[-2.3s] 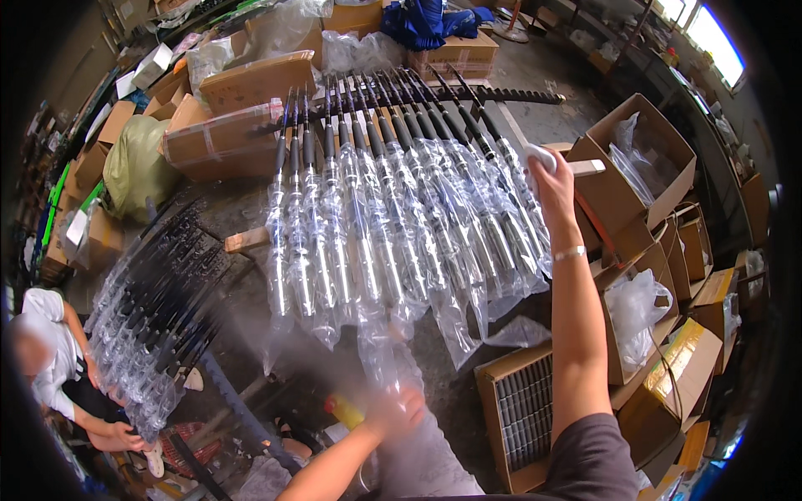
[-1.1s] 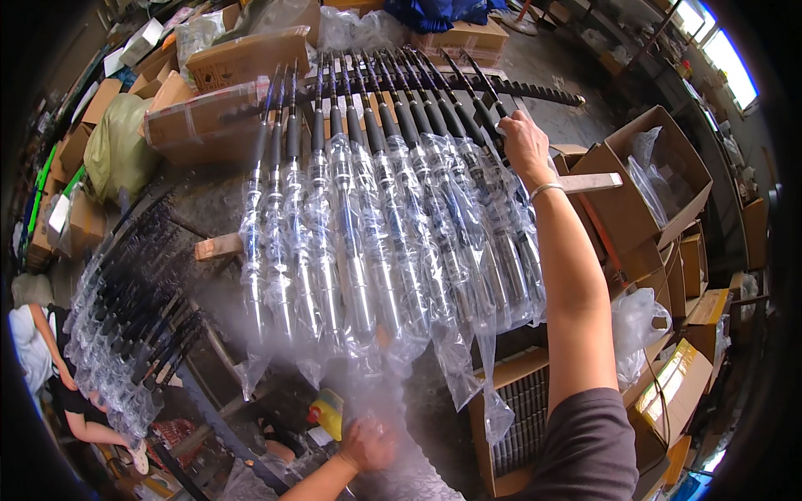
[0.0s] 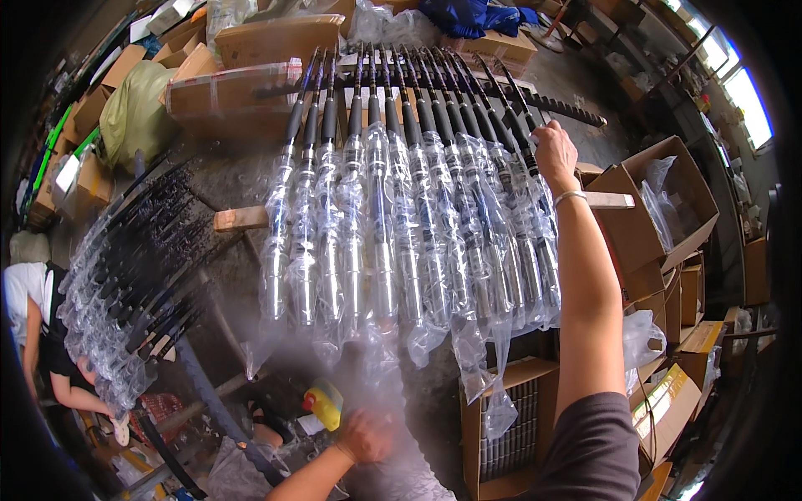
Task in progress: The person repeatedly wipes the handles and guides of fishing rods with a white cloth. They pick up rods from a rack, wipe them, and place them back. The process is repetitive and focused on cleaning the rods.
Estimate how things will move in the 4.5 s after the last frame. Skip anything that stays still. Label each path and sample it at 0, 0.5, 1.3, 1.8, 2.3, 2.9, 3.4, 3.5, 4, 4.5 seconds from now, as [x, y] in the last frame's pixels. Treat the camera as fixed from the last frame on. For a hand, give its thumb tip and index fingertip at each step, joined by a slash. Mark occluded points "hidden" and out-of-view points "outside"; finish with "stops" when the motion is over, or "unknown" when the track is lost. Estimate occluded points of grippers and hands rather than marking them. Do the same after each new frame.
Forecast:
white cloth: hidden hidden [548, 295] [384, 431] [364, 427] [365, 419] [277, 457] [239, 465] outside outside
black and blue fishing rod with plastic-wrapped butt: hidden hidden hidden [149, 374] [149, 374] [154, 368] [171, 443] [191, 468] outside outside
left hand: [389, 438]/[390, 421] [391, 439]/[394, 422] [401, 426]/[400, 418] [327, 452]/[321, 447] [167, 373]/[152, 360] [158, 376]/[150, 368] [175, 440]/[164, 434] [199, 461]/[187, 459] outside outside
right hand: [541, 141]/[533, 137] [540, 139]/[533, 135] [534, 300]/[529, 285] [387, 422]/[367, 412] [363, 418]/[350, 411] [370, 402]/[351, 404] [278, 465]/[272, 433] [236, 479]/[231, 438] outside outside

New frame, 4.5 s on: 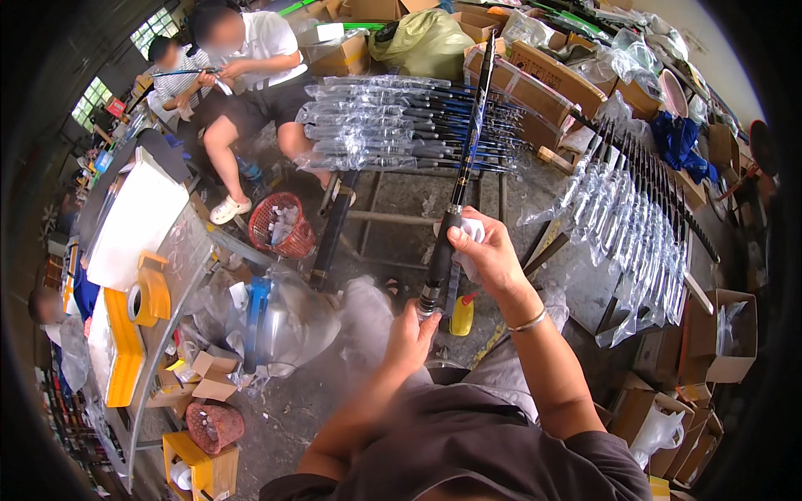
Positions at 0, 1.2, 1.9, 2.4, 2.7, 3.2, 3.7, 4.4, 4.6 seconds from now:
white cloth: [469, 238] [459, 206] [434, 239] [461, 210] [466, 204] [452, 235] [457, 234] [470, 243] [484, 211]
black and blue fishing rod with plastic-wrapped butt: [442, 254] [445, 243] [438, 236] [447, 238] [447, 241] [451, 226] [454, 224] [441, 221] [457, 224]
left hand: [439, 312]/[428, 307] [441, 306]/[429, 308] [437, 298]/[426, 296] [430, 297]/[417, 296] [422, 294]/[409, 292] [440, 299]/[437, 304] [412, 306]/[427, 333] [406, 299]/[421, 326] [417, 303]/[431, 329]
right hand: [450, 233]/[447, 232] [467, 230]/[448, 205] [454, 257]/[433, 237] [469, 237]/[455, 209] [465, 233]/[457, 204] [471, 252]/[445, 228] [456, 252]/[452, 229] [466, 257]/[460, 236] [474, 221]/[478, 204]

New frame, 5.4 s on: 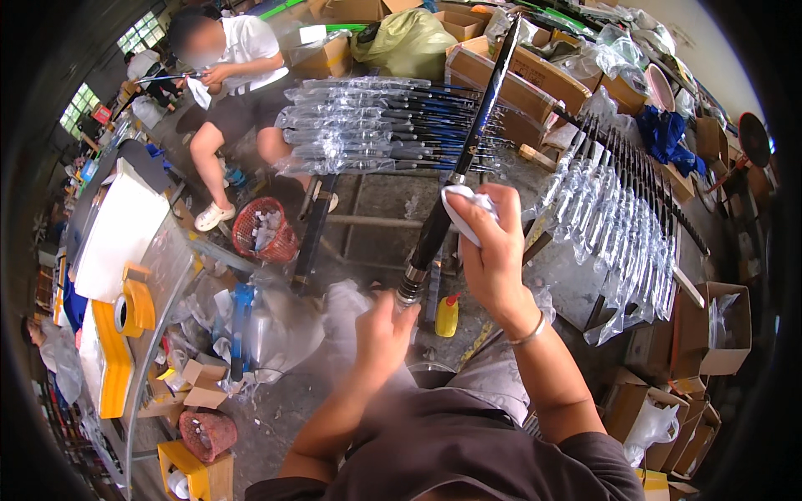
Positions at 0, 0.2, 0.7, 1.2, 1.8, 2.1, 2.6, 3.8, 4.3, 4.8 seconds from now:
white cloth: [466, 209] [429, 264] [444, 224] [413, 209] [429, 214] [403, 253] [426, 226] [411, 257] [440, 192] [445, 214]
black and blue fishing rod with plastic-wrapped butt: [434, 230] [431, 227] [420, 235] [400, 241] [403, 230] [396, 237] [403, 240] [409, 219] [415, 225] [421, 222]
left hand: [416, 305]/[403, 307] [414, 305]/[402, 303] [395, 300]/[386, 292] [382, 300]/[372, 299] [396, 293]/[379, 292] [398, 293]/[382, 292] [409, 294]/[392, 289] [403, 305]/[410, 304] [389, 305]/[413, 312] [387, 312]/[417, 325]
right hand: [467, 236]/[451, 204] [442, 271]/[424, 247] [448, 248]/[428, 218] [437, 242]/[406, 208] [439, 238]/[407, 206] [428, 258]/[393, 230] [442, 246]/[403, 219] [427, 262]/[395, 244] [441, 224]/[411, 201] [441, 232]/[427, 212]

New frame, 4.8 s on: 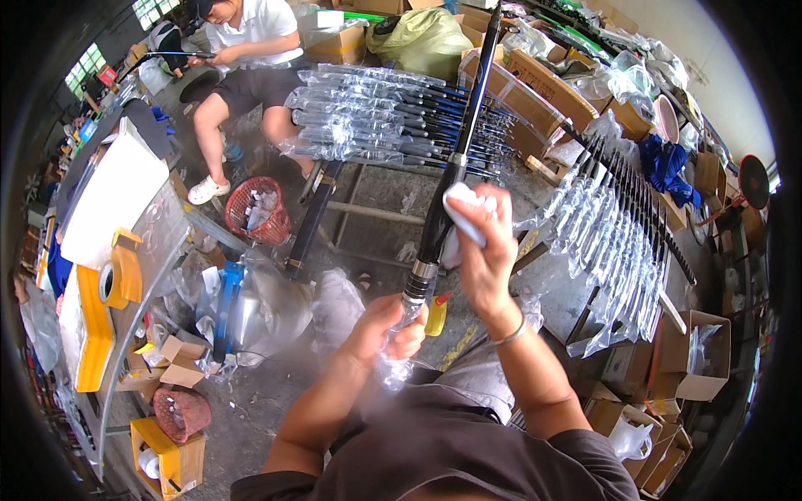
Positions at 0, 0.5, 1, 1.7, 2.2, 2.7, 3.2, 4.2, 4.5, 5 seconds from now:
white cloth: [464, 213] [468, 220] [473, 218] [468, 197] [441, 231] [457, 286] [469, 300] [461, 227] [451, 244] [494, 181]
black and blue fishing rod with plastic-wrapped butt: [439, 218] [440, 223] [452, 225] [439, 225] [440, 224] [418, 188] [388, 169] [379, 196] [379, 202] [399, 229]
left hand: [394, 304]/[420, 321] [399, 301]/[424, 321] [419, 297]/[422, 304] [407, 295]/[398, 293] [404, 290]/[394, 287] [402, 269]/[402, 276] [392, 243]/[398, 252] [377, 268]/[384, 276] [373, 283]/[378, 288] [384, 307]/[387, 313]
right hand: [457, 230]/[448, 209] [454, 234]/[450, 216] [467, 236]/[455, 211] [470, 227]/[459, 193] [439, 255]/[432, 227] [457, 292]/[444, 279] [468, 295]/[458, 285] [498, 216]/[466, 202] [459, 250]/[450, 227] [499, 176]/[498, 155]

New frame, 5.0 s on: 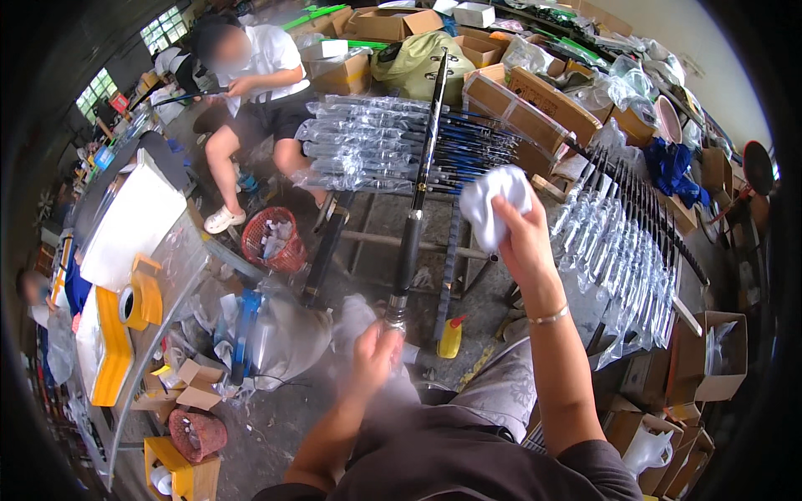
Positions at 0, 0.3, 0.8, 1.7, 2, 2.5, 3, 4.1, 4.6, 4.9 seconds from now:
white cloth: [494, 204] [461, 191] [477, 185] [467, 205] [480, 188] [467, 203] [465, 202] [470, 246] [434, 220] [425, 267]
black and blue fishing rod with plastic-wrapped butt: [407, 256] [426, 271] [435, 282] [441, 290] [446, 291] [444, 284] [448, 265] [414, 231] [428, 249] [427, 234]
left hand: [395, 330]/[399, 335] [409, 342]/[408, 346] [412, 350]/[409, 359] [416, 354]/[412, 362] [418, 353]/[414, 362] [418, 351]/[417, 355] [422, 339]/[421, 346] [405, 309]/[412, 316] [416, 316]/[420, 321] [417, 308]/[411, 314]
right hand: [498, 199]/[496, 179] [444, 189]/[457, 170] [474, 166]/[474, 165] [481, 174]/[456, 194] [489, 165]/[461, 185] [488, 173]/[461, 193] [479, 180]/[457, 200] [472, 252]/[467, 235] [449, 240]/[431, 220] [443, 279]/[426, 263]

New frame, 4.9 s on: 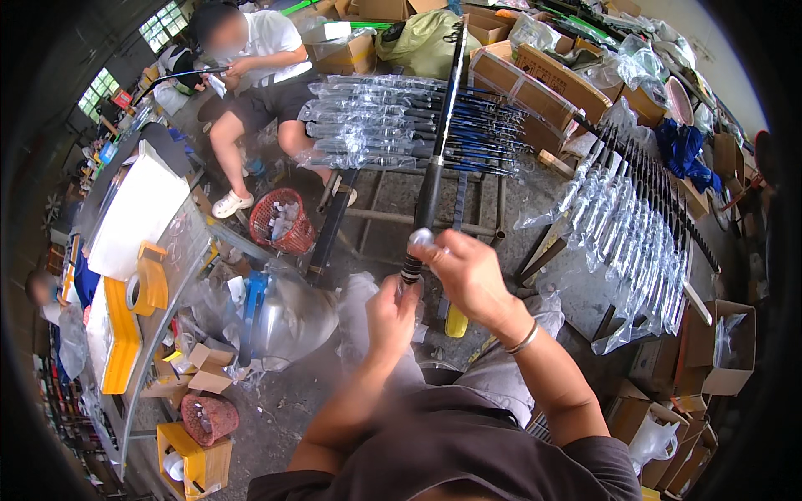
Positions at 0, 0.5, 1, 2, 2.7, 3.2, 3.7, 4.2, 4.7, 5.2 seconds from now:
white cloth: [422, 240] [415, 253] [411, 246] [417, 245] [435, 201] [457, 270] [520, 329] [521, 331] [521, 328] [523, 336]
black and blue fishing rod with plastic-wrapped butt: [426, 208] [431, 212] [421, 207] [409, 205] [413, 222] [419, 201] [414, 165] [412, 167] [406, 169] [406, 171]
left hand: [417, 284]/[412, 290] [414, 284]/[402, 283] [409, 282]/[403, 278] [387, 288]/[407, 305] [389, 313]/[396, 325] [398, 276]/[411, 292] [433, 228]/[435, 233] stops
right hand: [442, 253]/[424, 237] [435, 263]/[423, 244] [430, 263]/[416, 241] [439, 256]/[415, 236] [439, 202]/[419, 191] [461, 265]/[445, 264] [537, 315]/[523, 314] [534, 315]/[525, 316] [536, 310]/[523, 312] [537, 315]/[527, 326]

